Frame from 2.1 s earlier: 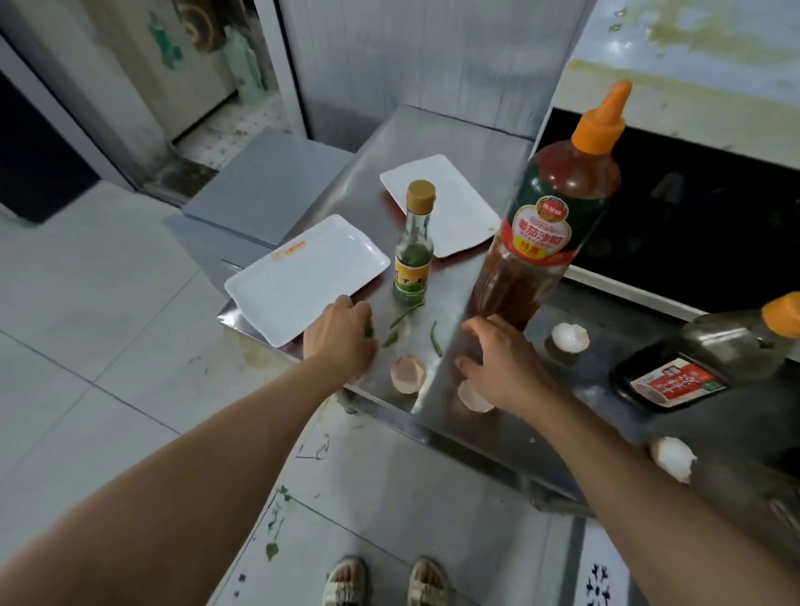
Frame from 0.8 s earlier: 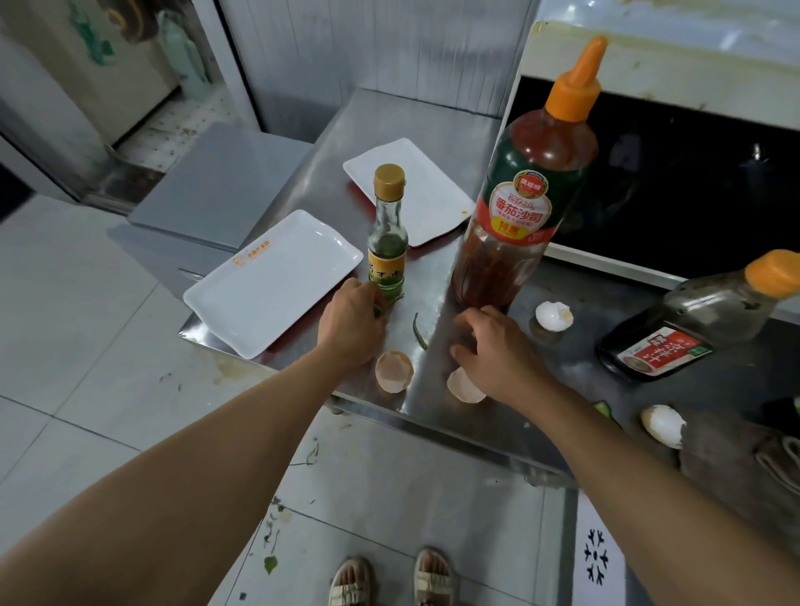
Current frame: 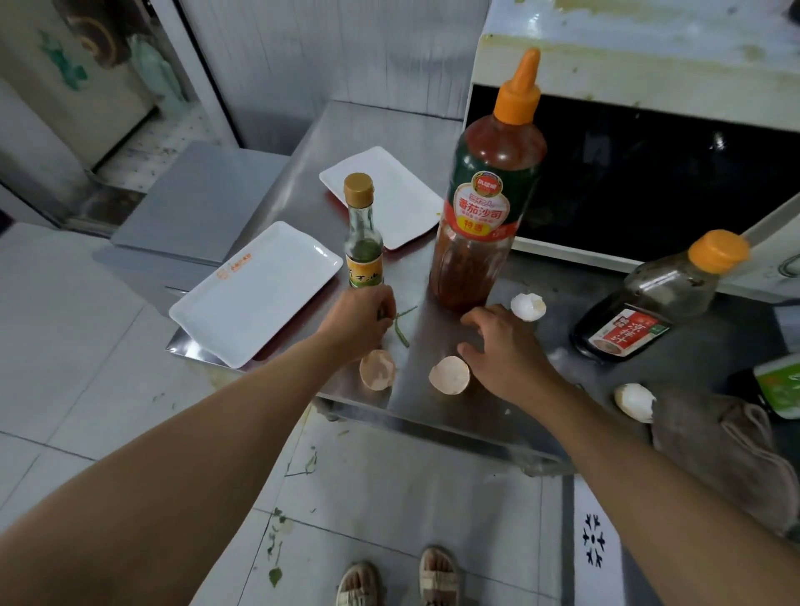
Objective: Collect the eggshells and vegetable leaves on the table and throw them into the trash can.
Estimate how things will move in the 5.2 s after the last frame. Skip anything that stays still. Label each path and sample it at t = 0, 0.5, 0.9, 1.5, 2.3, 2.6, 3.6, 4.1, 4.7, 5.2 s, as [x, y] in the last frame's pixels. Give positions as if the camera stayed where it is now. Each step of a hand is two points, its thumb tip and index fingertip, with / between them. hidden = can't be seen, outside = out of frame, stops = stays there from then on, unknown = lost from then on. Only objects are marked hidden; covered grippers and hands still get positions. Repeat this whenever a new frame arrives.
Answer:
pale eggshell half: [450, 375] [450, 375] [450, 375] [450, 375] [410, 373] [406, 362] [411, 362] [407, 358] [373, 362] [376, 364]
green vegetable leaves and stems: [392, 315] [405, 332] [397, 318] [370, 316] [321, 330] [330, 338] [328, 338] [317, 339] [304, 339] [310, 338]
left hand: [384, 315]/[390, 312] [392, 326]/[400, 329] [383, 323]/[391, 319] [367, 321]/[371, 333] [324, 331]/[331, 343] [332, 345]/[339, 354] [328, 342]/[337, 349] [320, 343]/[327, 352] [308, 345]/[315, 352] [316, 342]/[320, 352]
right hand: [457, 339]/[461, 313] [486, 347]/[489, 322] [479, 350]/[482, 327] [438, 394]/[455, 344] [408, 356]/[406, 332] [418, 373]/[427, 342] [403, 379]/[409, 329] [397, 379]/[400, 336] [358, 387]/[367, 336] [359, 380]/[365, 340]

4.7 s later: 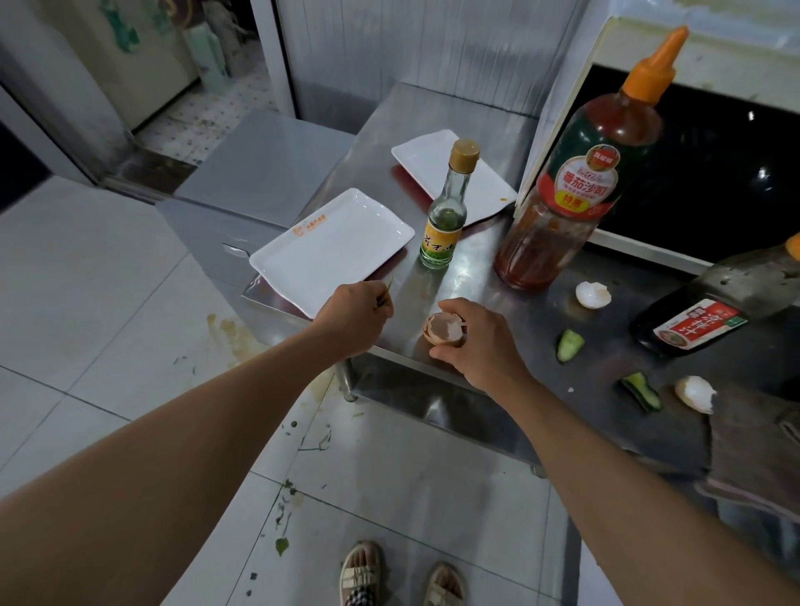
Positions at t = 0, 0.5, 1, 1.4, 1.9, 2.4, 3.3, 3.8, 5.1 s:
pale eggshell half: [446, 327] [449, 329] [552, 328] [629, 293] [589, 293] [610, 302] [677, 409] [680, 409] outside
brown eggshell half: [434, 332] [436, 332] [532, 326] hidden hidden hidden hidden hidden hidden
white eggshell half: [592, 295] [592, 295] [592, 295] [592, 295] [584, 296] [605, 306] hidden hidden hidden
green vegetable leaves and stems: [382, 297] [388, 297] [466, 276] [516, 276] [513, 302] [529, 311] [566, 376] [566, 381] [734, 302]
left hand: [384, 304]/[392, 310] [392, 302]/[397, 312] [464, 280]/[466, 290] [515, 275]/[515, 282] [513, 307]/[511, 312] [527, 316]/[530, 322] [568, 385]/[571, 384] [566, 372]/[562, 374] [714, 317]/[738, 317]
right hand: [427, 350]/[438, 303] [429, 344]/[436, 307] [524, 339]/[535, 304] [606, 297]/[624, 271] [579, 303]/[584, 282] [603, 311]/[611, 283] [658, 413]/[678, 386] [665, 414]/[681, 391] outside

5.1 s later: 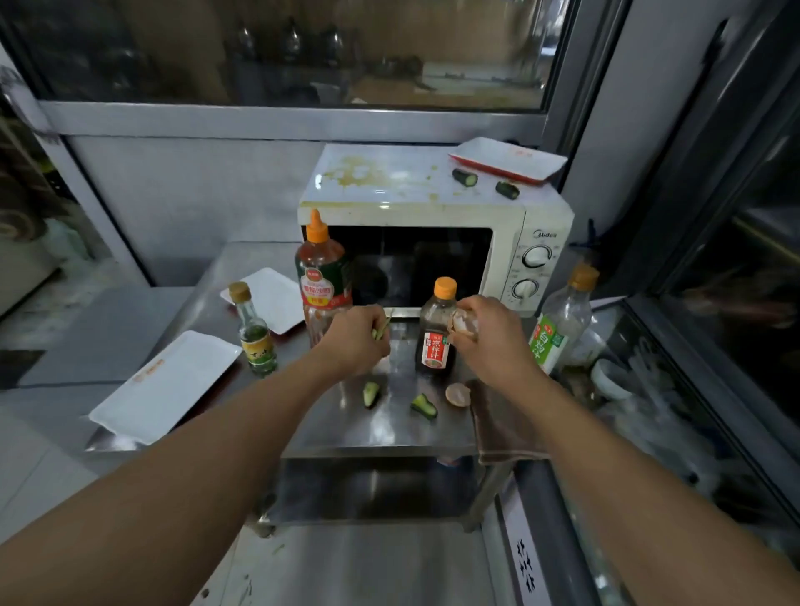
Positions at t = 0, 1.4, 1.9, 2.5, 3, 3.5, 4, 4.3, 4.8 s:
pale eggshell half: [465, 324] [476, 364] [452, 384] [452, 385] [475, 352] [505, 296] [572, 303] [641, 411] hidden
green vegetable leaves and stems: [379, 332] [405, 344] [390, 371] [391, 370] [408, 339] [424, 288] [483, 287] [530, 363] outside
left hand: [380, 344]/[378, 340] [409, 349]/[406, 358] [396, 374]/[395, 379] [397, 373]/[395, 378] [413, 343]/[412, 350] [433, 293]/[431, 304] [490, 297]/[485, 308] [536, 376]/[521, 388] outside
right hand: [451, 331]/[457, 307] [466, 370]/[473, 353] [442, 391]/[450, 368] [443, 394]/[451, 371] [469, 363]/[473, 342] [493, 307]/[497, 284] [551, 311]/[563, 282] [612, 413]/[638, 387] outside

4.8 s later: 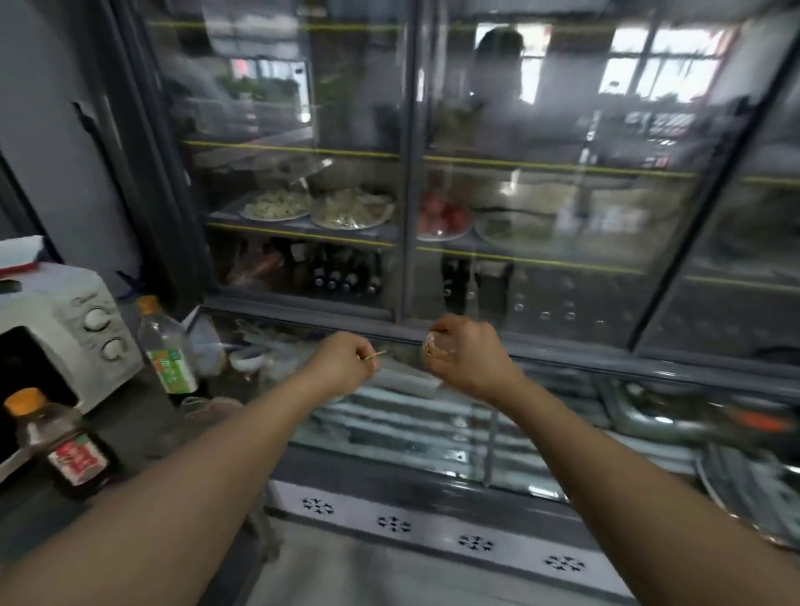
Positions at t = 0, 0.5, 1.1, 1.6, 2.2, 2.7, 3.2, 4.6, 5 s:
pale eggshell half: [440, 345] [775, 434] outside outside outside outside outside outside outside
green vegetable leaves and stems: [372, 356] [659, 419] outside outside outside outside outside outside outside
left hand: [377, 364]/[374, 374] [667, 428]/[672, 441] outside outside outside outside outside outside outside
right hand: [428, 347]/[431, 338] [756, 436]/[754, 416] outside outside outside outside outside outside outside

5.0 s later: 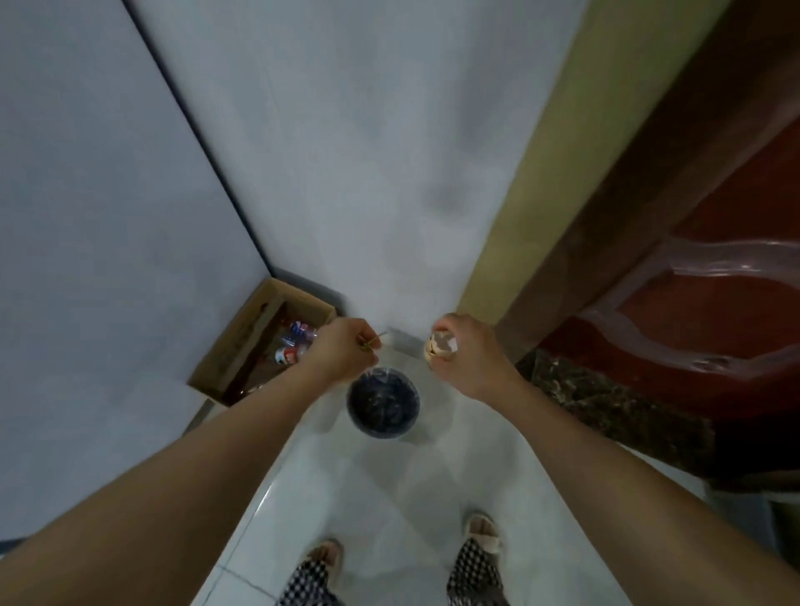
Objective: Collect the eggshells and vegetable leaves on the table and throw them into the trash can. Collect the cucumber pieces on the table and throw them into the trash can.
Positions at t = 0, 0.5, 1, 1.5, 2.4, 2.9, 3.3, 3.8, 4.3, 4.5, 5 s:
pale eggshell half: [442, 345] [453, 343] [422, 348] [407, 369] [398, 411] [398, 411] [398, 411] [398, 411] [398, 411] hidden hidden
green vegetable leaves and stems: [370, 341] [394, 368] [375, 384] [385, 395] [386, 413] [386, 413] hidden hidden hidden hidden hidden
left hand: [377, 356]/[378, 348] [407, 378]/[407, 370] [386, 388]/[385, 380] [393, 399]/[390, 392] [383, 416]/[368, 405] [397, 420]/[372, 407] [398, 411]/[371, 397] [381, 430]/[339, 416] outside outside unknown
right hand: [433, 356]/[435, 333] [457, 356]/[449, 335] [424, 360]/[414, 340] [412, 378]/[397, 364] [398, 410]/[378, 394] [414, 401]/[389, 384] [419, 384]/[388, 367] [420, 390]/[370, 373] [321, 592]/[194, 602] outside unknown

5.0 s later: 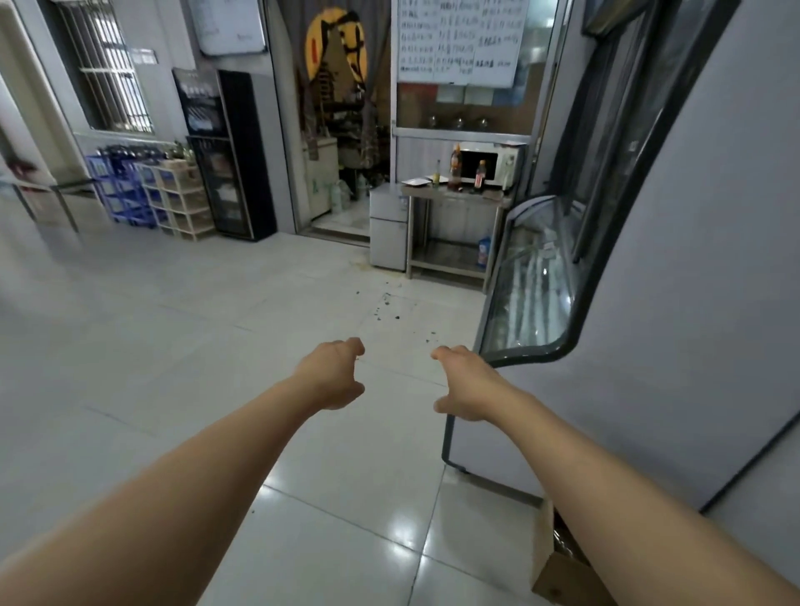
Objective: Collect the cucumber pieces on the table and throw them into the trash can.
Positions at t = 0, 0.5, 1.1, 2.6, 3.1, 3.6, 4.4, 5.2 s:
left hand: [358, 380]/[359, 344] [342, 291]/[343, 270] [346, 234]/[347, 221] [404, 168]/[407, 162] [415, 162]/[417, 158] [433, 163]/[435, 160] [456, 175]/[458, 173] [463, 190]/[462, 188]
right hand: [434, 401]/[433, 348] [393, 300]/[394, 268] [383, 244]/[386, 221] [422, 171]/[428, 161] [432, 166]/[439, 157] [450, 165]/[457, 158] [467, 175]/[473, 173] [469, 191]/[473, 190]

